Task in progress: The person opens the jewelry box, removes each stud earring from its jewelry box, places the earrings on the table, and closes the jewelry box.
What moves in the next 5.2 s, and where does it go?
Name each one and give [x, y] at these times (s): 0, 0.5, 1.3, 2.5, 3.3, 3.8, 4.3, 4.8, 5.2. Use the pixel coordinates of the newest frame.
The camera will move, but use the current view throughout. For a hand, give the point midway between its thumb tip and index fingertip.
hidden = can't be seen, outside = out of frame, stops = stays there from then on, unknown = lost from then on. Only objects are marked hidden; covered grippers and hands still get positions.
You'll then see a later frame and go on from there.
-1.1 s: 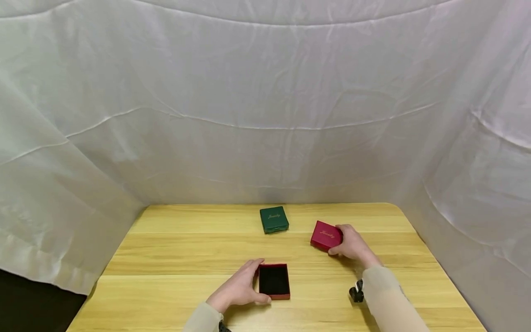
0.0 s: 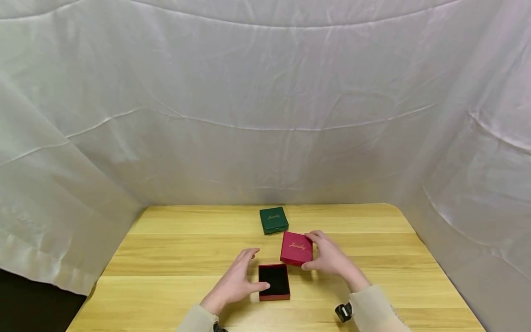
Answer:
red jewelry box lid: [296, 248] [283, 260] [276, 266] [275, 276] stops
left hand: [266, 265] [271, 260] [270, 265] [265, 276] [264, 277] stops
right hand: [305, 249] [291, 259] [284, 265] [283, 275] [282, 276] [282, 277] stops

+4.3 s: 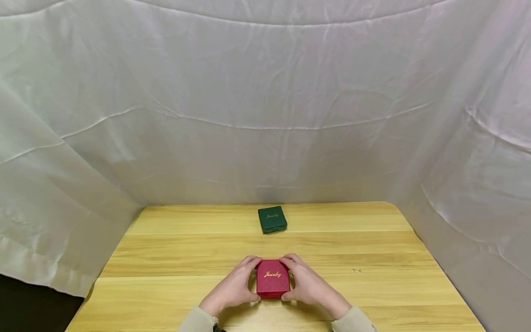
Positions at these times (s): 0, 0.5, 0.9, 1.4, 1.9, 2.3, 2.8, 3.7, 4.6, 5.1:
red jewelry box lid: [272, 278] [273, 278] [273, 279] [273, 279] [273, 280] [273, 279] [275, 278] [305, 271] [327, 267] [333, 266]
left hand: [263, 277] [264, 278] [264, 280] [264, 281] [265, 280] [265, 277] [267, 273] [295, 275] [316, 277] [321, 279]
right hand: [281, 278] [281, 278] [280, 280] [280, 282] [280, 279] [279, 277] [281, 275] [313, 268] [336, 265] [342, 264]

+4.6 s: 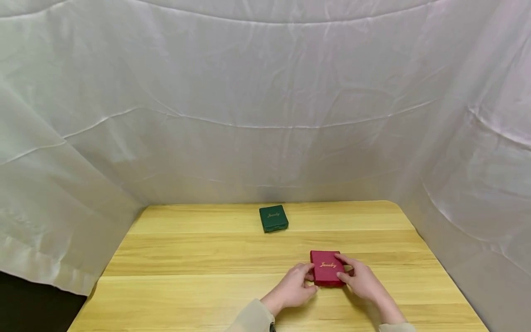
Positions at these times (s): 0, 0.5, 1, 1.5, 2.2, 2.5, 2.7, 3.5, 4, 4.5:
left hand: [317, 276] [323, 278] [325, 277] [319, 276] [283, 259] [274, 259] [272, 259] [261, 242] [260, 233] [264, 232]
right hand: [337, 264] [344, 263] [345, 263] [346, 260] [332, 246] [326, 252] [327, 255] [303, 232] [284, 224] [279, 221]

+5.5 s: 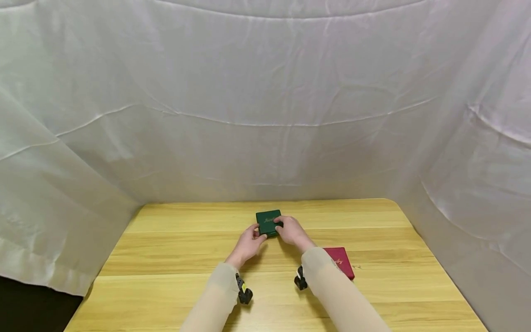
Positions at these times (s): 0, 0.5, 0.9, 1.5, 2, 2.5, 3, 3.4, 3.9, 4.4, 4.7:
green jewelry box lid: [270, 222] [270, 232] [269, 238] [269, 254] [269, 269] [269, 274] stops
left hand: [264, 229] [260, 234] [259, 240] [259, 258] [259, 271] [258, 277] stops
right hand: [276, 224] [277, 233] [277, 239] [278, 258] [278, 273] [279, 278] stops

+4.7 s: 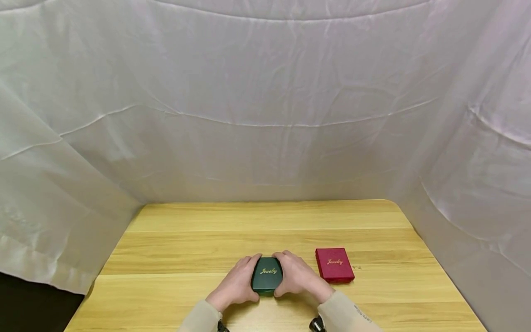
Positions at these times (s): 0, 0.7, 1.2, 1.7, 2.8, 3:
green jewelry box lid: [268, 274] [268, 274] [268, 273] [269, 272] [269, 237] [269, 237]
green jewelry box base: hidden [267, 292] [267, 293] [267, 292] [269, 278] [268, 278]
right hand: [275, 277] [275, 277] [274, 276] [274, 273] [276, 237] [275, 237]

